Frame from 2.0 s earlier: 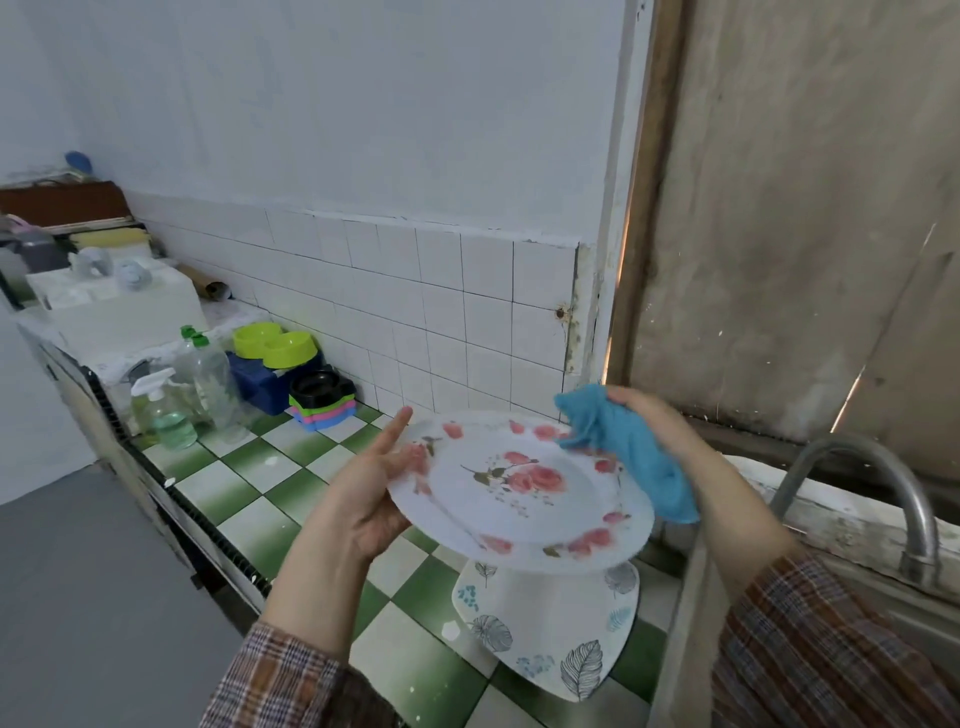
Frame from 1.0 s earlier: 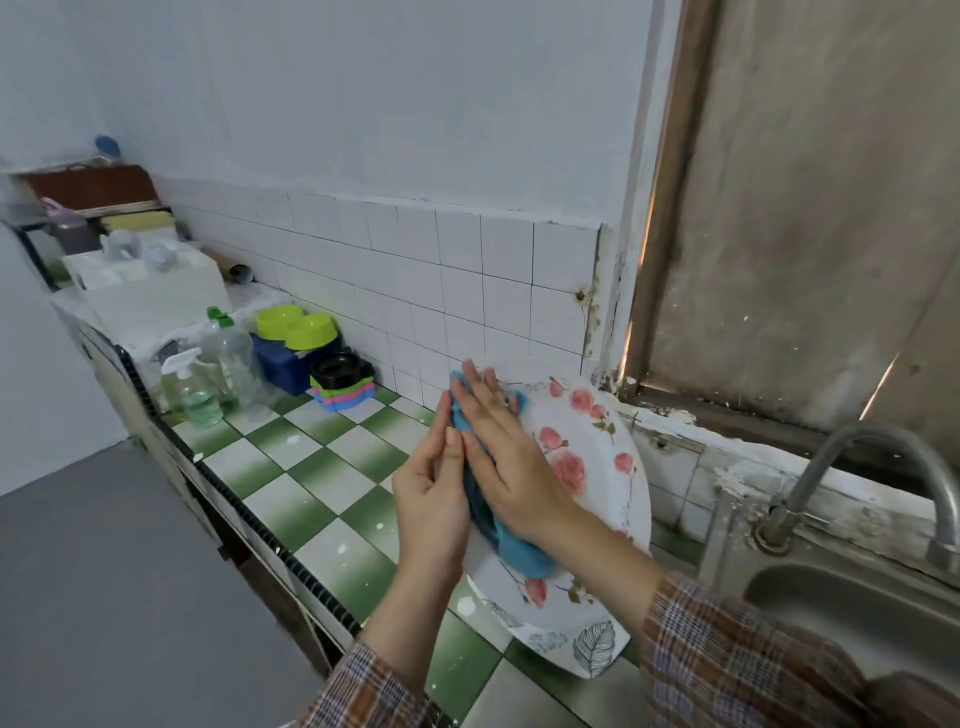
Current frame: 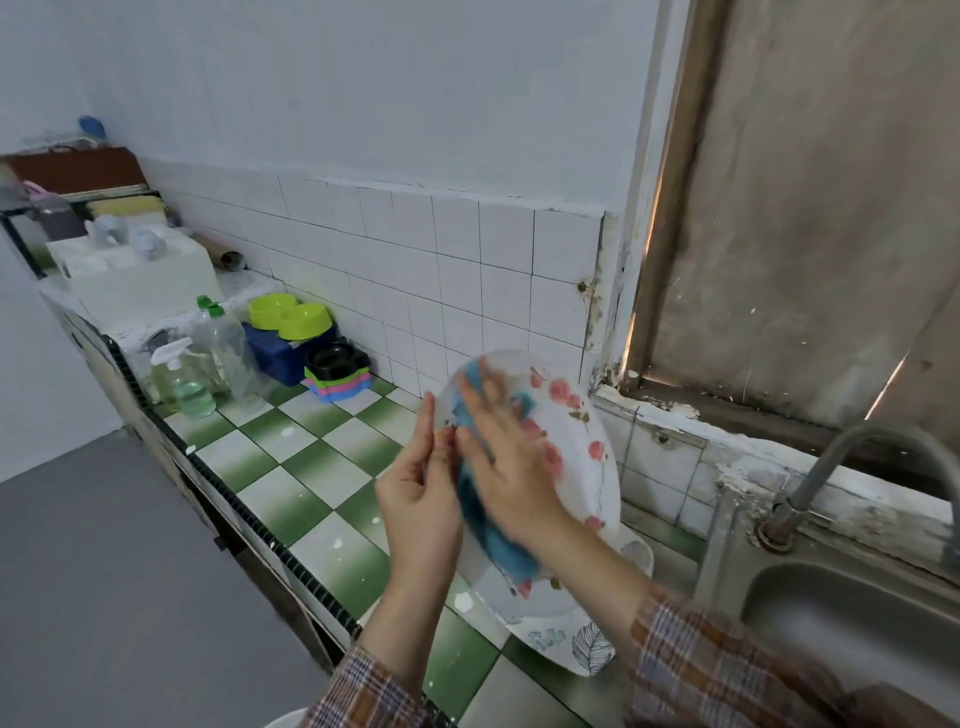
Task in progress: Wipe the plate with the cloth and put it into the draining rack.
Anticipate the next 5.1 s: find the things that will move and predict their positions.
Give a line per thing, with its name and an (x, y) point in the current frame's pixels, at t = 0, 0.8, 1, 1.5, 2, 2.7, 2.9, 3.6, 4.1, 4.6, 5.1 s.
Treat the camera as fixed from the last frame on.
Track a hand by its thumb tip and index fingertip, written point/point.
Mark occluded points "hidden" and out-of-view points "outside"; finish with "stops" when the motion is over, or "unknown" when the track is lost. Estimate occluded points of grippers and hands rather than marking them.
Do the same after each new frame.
round white plate with pink roses: (533, 480) (519, 486) (520, 475) (503, 461) (471, 443) (467, 469) (476, 501) (489, 509) (471, 489) (541, 536) outside
blue cloth: (483, 488) (493, 444) (461, 477) (543, 440) (538, 458) (552, 464) (511, 430) (577, 460) (474, 561) (726, 637) outside
left hand: (441, 432)/(431, 390) (431, 430)/(433, 396) (423, 414)/(432, 390) (412, 418)/(412, 383) (380, 408)/(377, 372) (378, 430)/(377, 392) (435, 444)/(433, 403) (409, 443)/(418, 416) (378, 426)/(376, 400) (423, 486)/(425, 467) (611, 617)/(620, 594)
right hand: (457, 423)/(461, 367) (498, 375)/(518, 332) (442, 409)/(444, 356) (547, 376)/(577, 344) (538, 408)/(564, 368) (560, 409)/(607, 376) (522, 367)/(563, 330) (597, 405)/(650, 376) (465, 525)/(462, 467) (745, 576)/(770, 519) outside

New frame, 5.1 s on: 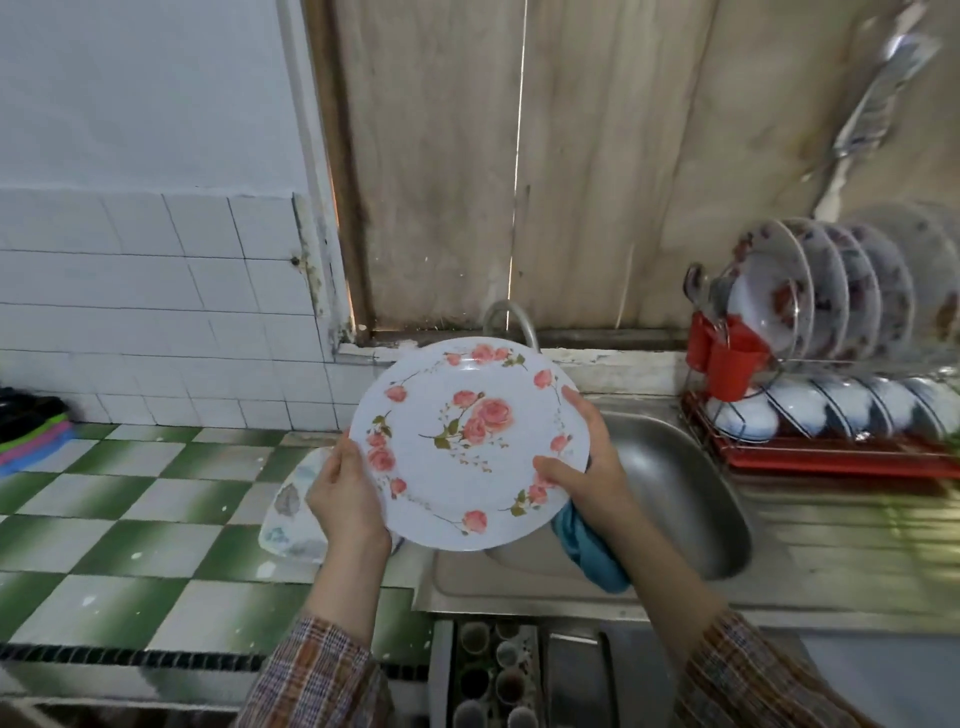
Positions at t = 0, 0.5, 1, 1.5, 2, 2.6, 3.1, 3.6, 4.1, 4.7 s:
round white plate with pink roses: (468, 443) (838, 527) outside outside outside outside outside outside outside outside
blue cloth: (588, 545) (900, 709) outside outside outside outside outside outside hidden hidden
left hand: (354, 442)/(360, 432) (675, 531)/(639, 478) (958, 468)/(908, 396) outside outside/(953, 221) (924, 299)/(886, 256) (914, 306)/(883, 256) (920, 305)/(879, 262) outside (946, 265)/(944, 245)
right hand: (530, 461)/(561, 394) (879, 560)/outside outside outside outside outside outside outside outside outside

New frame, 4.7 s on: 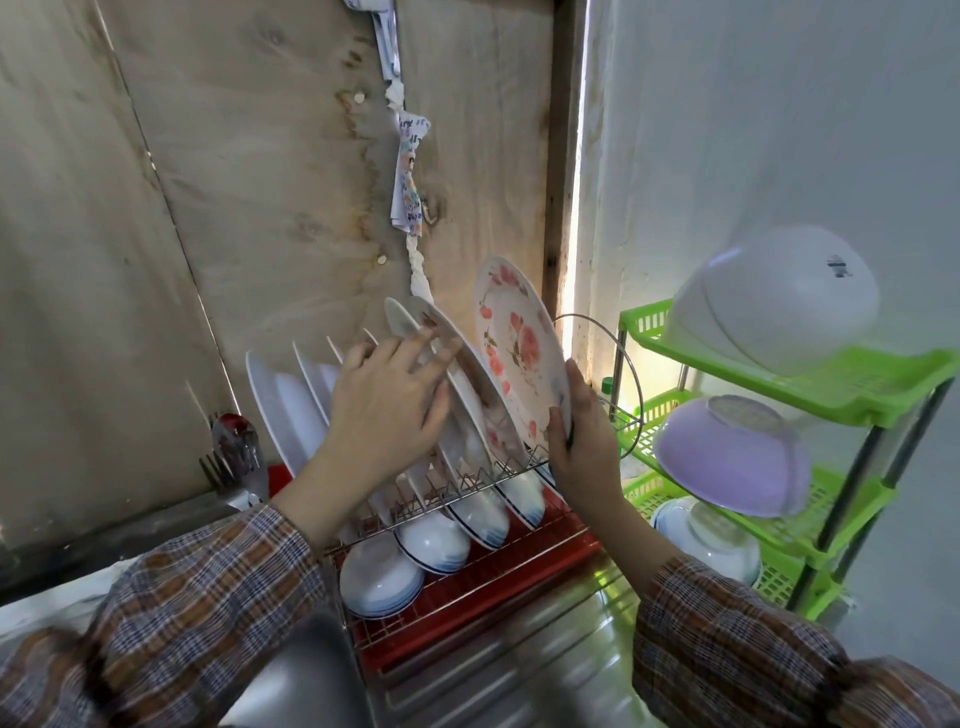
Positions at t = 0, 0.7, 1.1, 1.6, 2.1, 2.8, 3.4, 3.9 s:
round white plate with pink roses: (522, 354) (512, 369) (503, 377) (512, 374) (512, 374) hidden hidden hidden
blue cloth: hidden (560, 418) (541, 375) (576, 420) (436, 591) outside outside outside
left hand: (442, 382)/(448, 348) (448, 374)/(463, 335) (449, 373)/(458, 333) (454, 407)/(443, 353) (338, 620)/(300, 535) outside unknown
right hand: (549, 407)/(570, 354) (540, 403)/(545, 345) (532, 411)/(523, 357) (544, 421)/(566, 370) (423, 605)/(396, 536) outside outside outside

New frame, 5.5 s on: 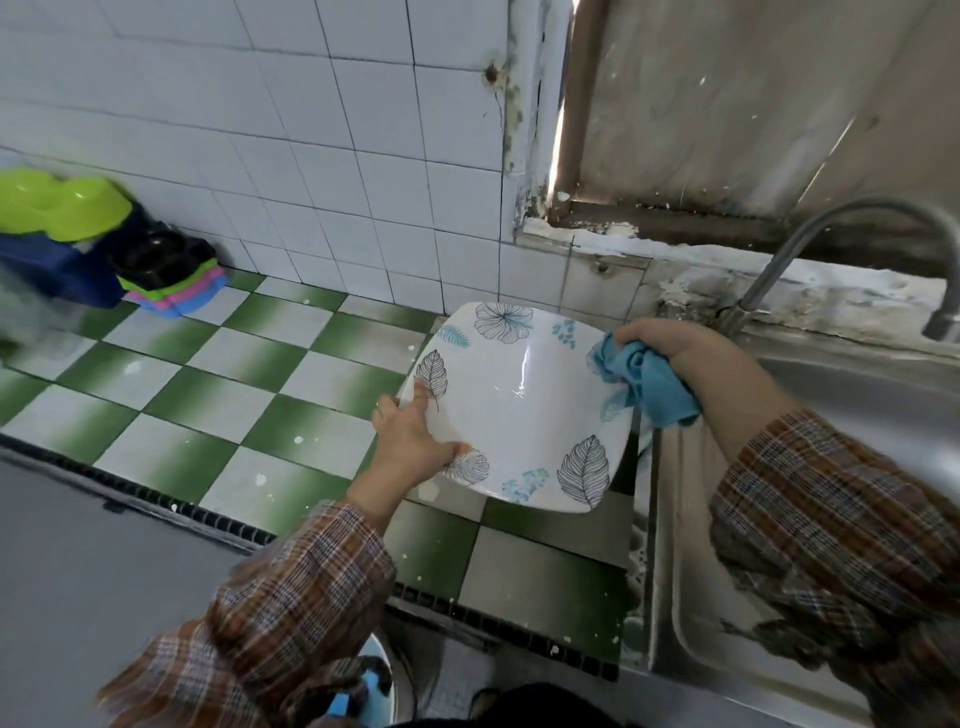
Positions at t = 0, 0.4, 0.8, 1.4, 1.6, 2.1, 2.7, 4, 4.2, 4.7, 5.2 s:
blue cloth: (645, 378) (791, 390) outside outside outside (876, 544) (871, 498) (818, 452) (806, 568) (825, 604) (795, 432)
square white plate with leaf pattern: (523, 405) (611, 407) (745, 467) (870, 497) (881, 509) (924, 559) outside (956, 569) (906, 536) (933, 534) outside
left hand: (466, 442)/(412, 374) (543, 442)/(482, 351) (677, 492)/(616, 388) (818, 462)/(811, 396) (811, 478)/(815, 421) (810, 498)/(803, 432) (840, 492)/(838, 423) (801, 475)/(867, 437) (765, 466)/(768, 415) (742, 448)/(777, 427) (792, 464)/(831, 447)
right hand: (605, 351)/(610, 362) (746, 347)/(747, 354) outside/(953, 435) outside outside (843, 552)/(869, 475) (871, 432)/(888, 373) (861, 379)/(871, 329) (790, 470)/(788, 390) (803, 574)/(789, 502) (826, 355)/(842, 292)

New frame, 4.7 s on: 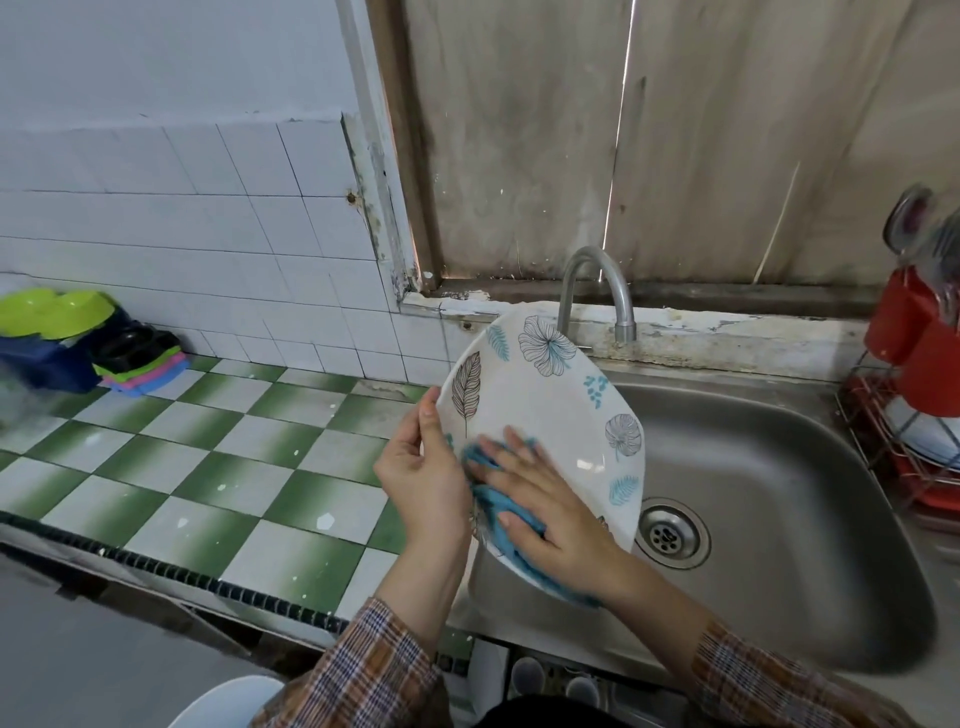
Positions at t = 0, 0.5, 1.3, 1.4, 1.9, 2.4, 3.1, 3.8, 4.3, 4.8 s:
blue cloth: (507, 518) (511, 407) (483, 392) (455, 428) (561, 410) (494, 513) (454, 469) (652, 480) (706, 502) (771, 528)
square white plate with leaf pattern: (540, 447) (527, 462) (508, 440) (509, 440) (524, 463) (504, 444) (514, 456) (556, 474) (590, 497) (625, 520)
left hand: (424, 404)/(441, 387) (428, 402)/(437, 385) (436, 405)/(436, 379) (410, 400)/(414, 376) (410, 411)/(418, 391) (370, 410)/(380, 386) (409, 413)/(406, 379) (442, 411)/(432, 379) unknown
right hand: (498, 500)/(476, 445) (511, 349)/(524, 310) (482, 328)/(502, 274) (438, 403)/(444, 338) (563, 355)/(595, 327) (469, 503)/(457, 441) (421, 436)/(430, 368) (677, 426)/(662, 434) unknown

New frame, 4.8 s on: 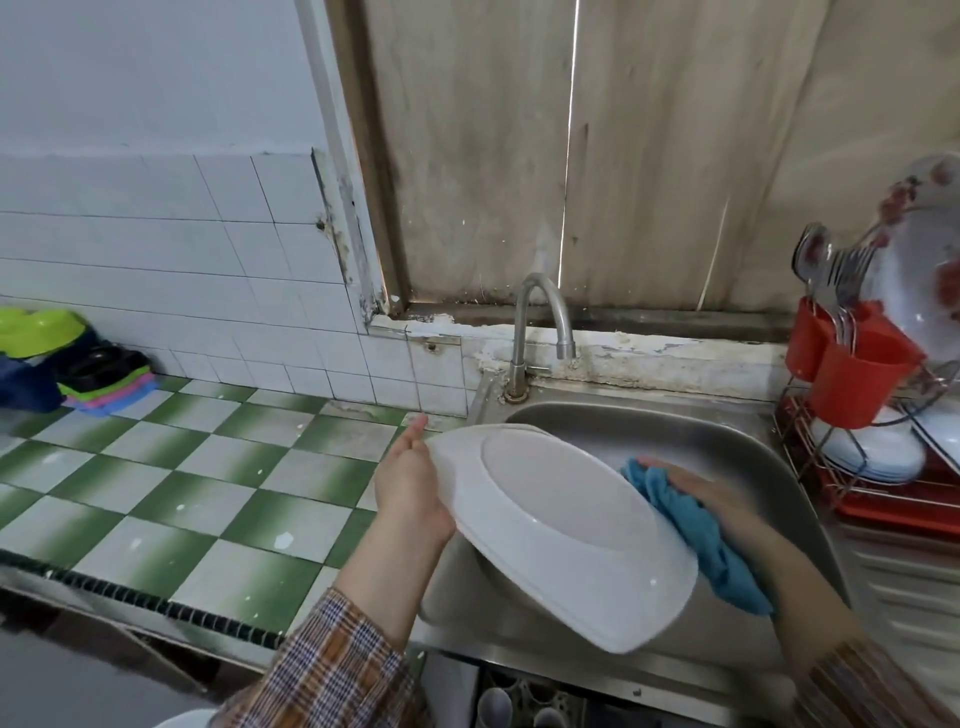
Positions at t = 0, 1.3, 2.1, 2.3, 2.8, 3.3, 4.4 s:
blue cloth: (694, 533) (462, 484) (570, 362) (432, 384) (510, 366) (567, 332) (618, 419)
square white plate with leaf pattern: (558, 525) (520, 453) (481, 427) (489, 425) (483, 402) (497, 411) (492, 364)
left hand: (416, 447)/(427, 414) (423, 382)/(440, 352) (409, 344)/(414, 305) (399, 343)/(404, 302) (401, 325)/(408, 295) (398, 334)/(399, 293) (351, 297)/(372, 273)
right hand: (658, 473)/(632, 465) (441, 497)/(430, 435) (567, 294)/(574, 258) (418, 388)/(415, 321) (488, 343)/(511, 275) (562, 260)/(562, 249) (614, 394)/(632, 340)

